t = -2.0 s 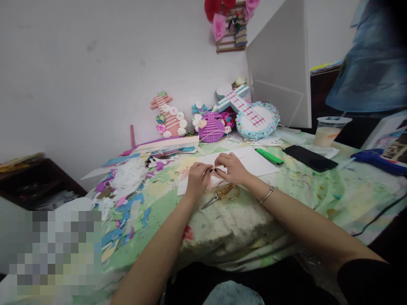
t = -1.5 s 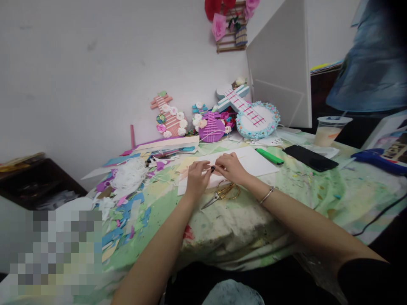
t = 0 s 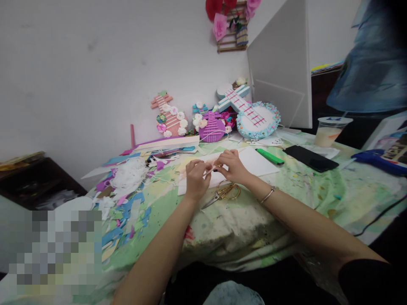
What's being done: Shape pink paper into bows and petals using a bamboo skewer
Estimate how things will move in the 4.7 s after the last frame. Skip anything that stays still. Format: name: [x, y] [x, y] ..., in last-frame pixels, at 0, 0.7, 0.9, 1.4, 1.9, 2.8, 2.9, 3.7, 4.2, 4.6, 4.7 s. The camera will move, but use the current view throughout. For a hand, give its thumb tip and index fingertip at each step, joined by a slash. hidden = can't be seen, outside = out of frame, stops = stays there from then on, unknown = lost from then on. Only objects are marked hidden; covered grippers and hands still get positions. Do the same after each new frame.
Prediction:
pink paper flower: [212, 169] [211, 165] [211, 165] [212, 166] [212, 167] [212, 167] [212, 167] [213, 173] [213, 177] stops
left hand: [209, 170]/[212, 169] [212, 169]/[213, 168] [212, 169]/[213, 168] [212, 170]/[213, 169] [213, 169]/[215, 166] [213, 170]/[215, 168] [213, 170]/[216, 168] [216, 174]/[216, 167] [217, 174]/[216, 168] [211, 170]/[213, 166] [212, 170]/[213, 166]

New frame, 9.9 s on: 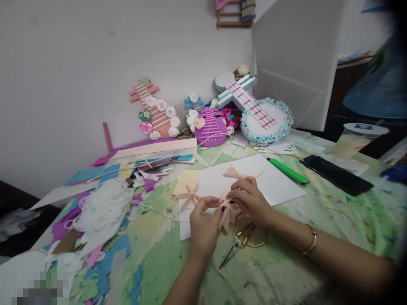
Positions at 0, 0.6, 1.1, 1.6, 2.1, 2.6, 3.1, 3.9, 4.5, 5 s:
pink paper flower: [227, 212] [230, 212] [230, 212] [231, 213] [229, 209] [229, 217] [228, 218] [223, 219] [239, 219] [240, 223]
bamboo skewer: [226, 202] [228, 202] [228, 203] [229, 204] [228, 205] [225, 210] [224, 208] [250, 170] [231, 194] [236, 190]
left hand: [224, 206]/[218, 202] [225, 207]/[223, 206] [226, 208]/[224, 207] [224, 210]/[224, 209] [228, 209]/[218, 195] [226, 209]/[227, 206] [223, 209]/[222, 206] [223, 208]/[221, 208] [235, 217]/[234, 216] [235, 218]/[233, 218]
right hand: [235, 196]/[230, 199] [236, 197]/[231, 199] [238, 196]/[232, 199] [237, 197]/[232, 200] [240, 195]/[234, 199] [235, 202]/[231, 205] [232, 202]/[229, 204] [253, 173]/[251, 174] [236, 206]/[235, 203] [240, 212]/[236, 204]

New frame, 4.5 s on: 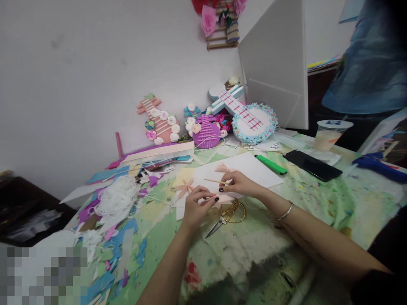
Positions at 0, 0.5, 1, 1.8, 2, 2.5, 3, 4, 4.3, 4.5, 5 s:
pink paper flower: [221, 200] [220, 202] [223, 205] [222, 213] [221, 210] [219, 206] [220, 202] [218, 194] stops
bamboo skewer: [216, 181] [219, 177] [221, 177] [215, 188] [217, 187] [220, 178] [217, 178] [226, 169] stops
left hand: [217, 197]/[217, 197] [216, 198]/[216, 198] [221, 202]/[219, 201] [218, 202]/[214, 193] [218, 202]/[213, 195] [214, 198]/[207, 193] [215, 198]/[209, 191] [214, 195]/[212, 193] [212, 194]/[212, 194] [210, 194]/[213, 193] [211, 198]/[216, 196]
right hand: [219, 190]/[220, 189] [220, 193]/[219, 189] [221, 194]/[221, 190] [219, 199]/[216, 191] [219, 200]/[215, 189] [219, 198]/[217, 194] [218, 193]/[219, 193] [218, 183]/[221, 181] [217, 187]/[220, 182] stops

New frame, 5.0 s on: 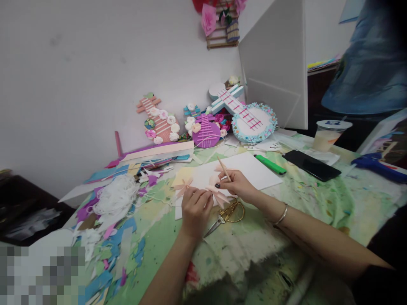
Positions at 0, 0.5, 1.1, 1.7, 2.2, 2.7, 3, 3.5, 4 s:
pink paper flower: [215, 192] [218, 193] [217, 197] [217, 198] [216, 202] [215, 206] [214, 206] [214, 208] [212, 209]
bamboo skewer: [225, 169] [225, 168] [222, 171] [224, 169] [221, 175] [214, 179] [206, 187] [205, 190] [205, 191]
left hand: [210, 197]/[215, 196] [207, 196]/[209, 193] [208, 195]/[212, 193] [211, 196]/[215, 195] [214, 194]/[211, 187] stops
right hand: [216, 186]/[219, 182] [217, 188]/[220, 184] [217, 190]/[219, 187] [216, 188]/[219, 186] [216, 195]/[216, 193] [214, 192]/[216, 192] [219, 188]/[213, 191] [219, 188]/[210, 187] [220, 188]/[209, 188]

